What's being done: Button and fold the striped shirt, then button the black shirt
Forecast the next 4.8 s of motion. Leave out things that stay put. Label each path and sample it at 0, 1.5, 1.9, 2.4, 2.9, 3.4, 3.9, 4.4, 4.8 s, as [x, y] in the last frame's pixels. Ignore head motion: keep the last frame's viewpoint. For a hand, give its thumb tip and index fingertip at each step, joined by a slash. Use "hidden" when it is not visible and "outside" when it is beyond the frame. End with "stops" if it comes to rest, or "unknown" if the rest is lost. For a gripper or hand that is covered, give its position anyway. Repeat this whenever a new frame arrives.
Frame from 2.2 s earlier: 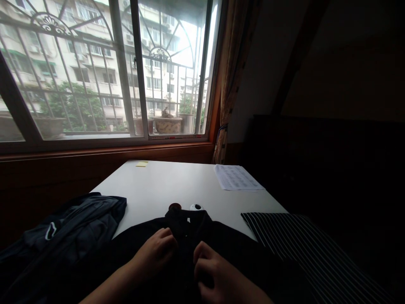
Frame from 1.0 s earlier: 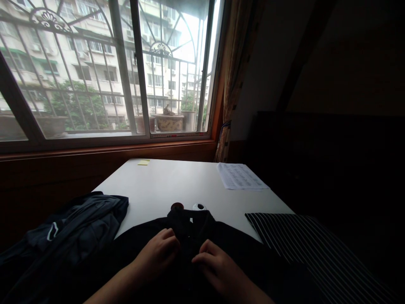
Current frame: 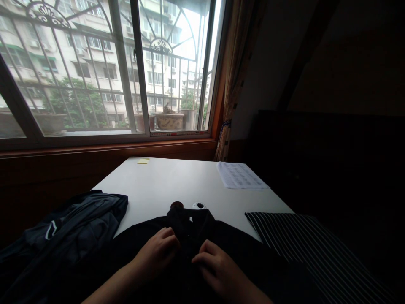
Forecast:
right hand: [203, 270]/[192, 267] [204, 270]/[193, 266] [204, 270]/[193, 265] [206, 274]/[191, 267] [201, 276]/[189, 270] [202, 276]/[188, 267] [203, 276]/[189, 268] [202, 274]/[190, 267] [202, 278]/[193, 270]

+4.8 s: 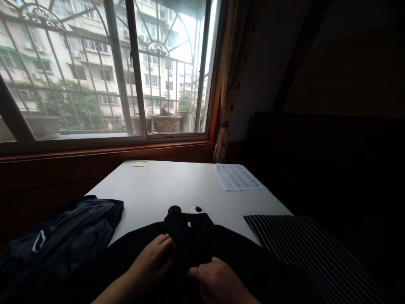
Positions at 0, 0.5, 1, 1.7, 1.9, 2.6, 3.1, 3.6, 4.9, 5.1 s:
black collared shirt: [182, 272] [183, 279] [184, 280] [185, 289] [185, 292] [186, 298] [188, 300] outside outside outside
left hand: [168, 256]/[172, 259] [170, 256]/[173, 261] [168, 258]/[173, 260] [170, 258]/[173, 260] [169, 258]/[173, 260] [173, 266]/[176, 270] [183, 303]/outside outside [183, 301]/[177, 302] [182, 300]/[178, 301]
right hand: [201, 287]/[191, 279] [205, 288]/[186, 274] [203, 286]/[189, 278] [208, 296]/[196, 288] outside/[186, 292] outside [202, 299]/outside [202, 297]/[200, 302] [200, 292]/[195, 300] [199, 291]/[194, 298]

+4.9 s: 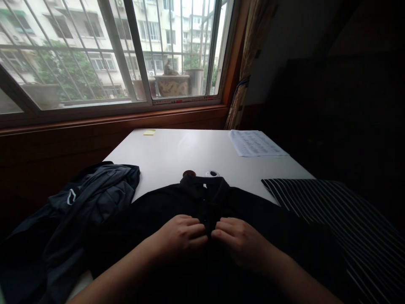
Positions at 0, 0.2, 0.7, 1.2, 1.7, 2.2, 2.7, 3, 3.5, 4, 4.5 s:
black collared shirt: [208, 247] [208, 251] [208, 258] [210, 254] stops
left hand: [206, 244]/[200, 244] [205, 243]/[200, 244] [206, 244]/[202, 245] [207, 246]/[209, 244] [209, 246]/[206, 246] [210, 247]/[203, 251] [210, 247]/[205, 250] [208, 245]/[209, 242] [209, 248]/[210, 243] stops
right hand: [221, 239]/[216, 244] [220, 238]/[216, 242] [220, 242]/[217, 246] [224, 245]/[219, 246] [226, 247]/[219, 251] [223, 247]/[215, 249] [222, 250]/[216, 251] [221, 251]/[215, 251] [221, 251]/[217, 252] [224, 249]/[218, 250] [225, 245]/[220, 250]

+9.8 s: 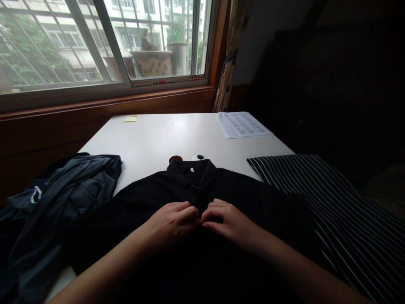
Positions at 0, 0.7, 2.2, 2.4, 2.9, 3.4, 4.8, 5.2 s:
right hand: [204, 225]/[203, 226] [205, 231]/[209, 234] [208, 225]/[205, 224] stops

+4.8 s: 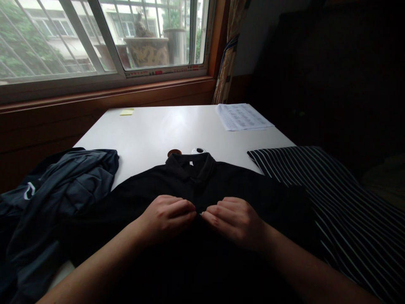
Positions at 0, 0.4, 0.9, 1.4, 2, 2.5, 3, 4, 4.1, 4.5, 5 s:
left hand: [192, 218]/[194, 217] [193, 217]/[194, 217] [193, 218]/[194, 218] [193, 218]/[194, 218] [193, 218]/[195, 217] [192, 219]/[192, 220] [184, 216]/[196, 216] [183, 208]/[198, 208] stops
right hand: [208, 220]/[204, 218] [207, 220]/[204, 220] [208, 221]/[205, 220] [208, 221]/[206, 220] [208, 220]/[205, 219] [207, 220]/[205, 217] [205, 218]/[203, 216] [206, 230]/[198, 226] [206, 226]/[197, 222] stops

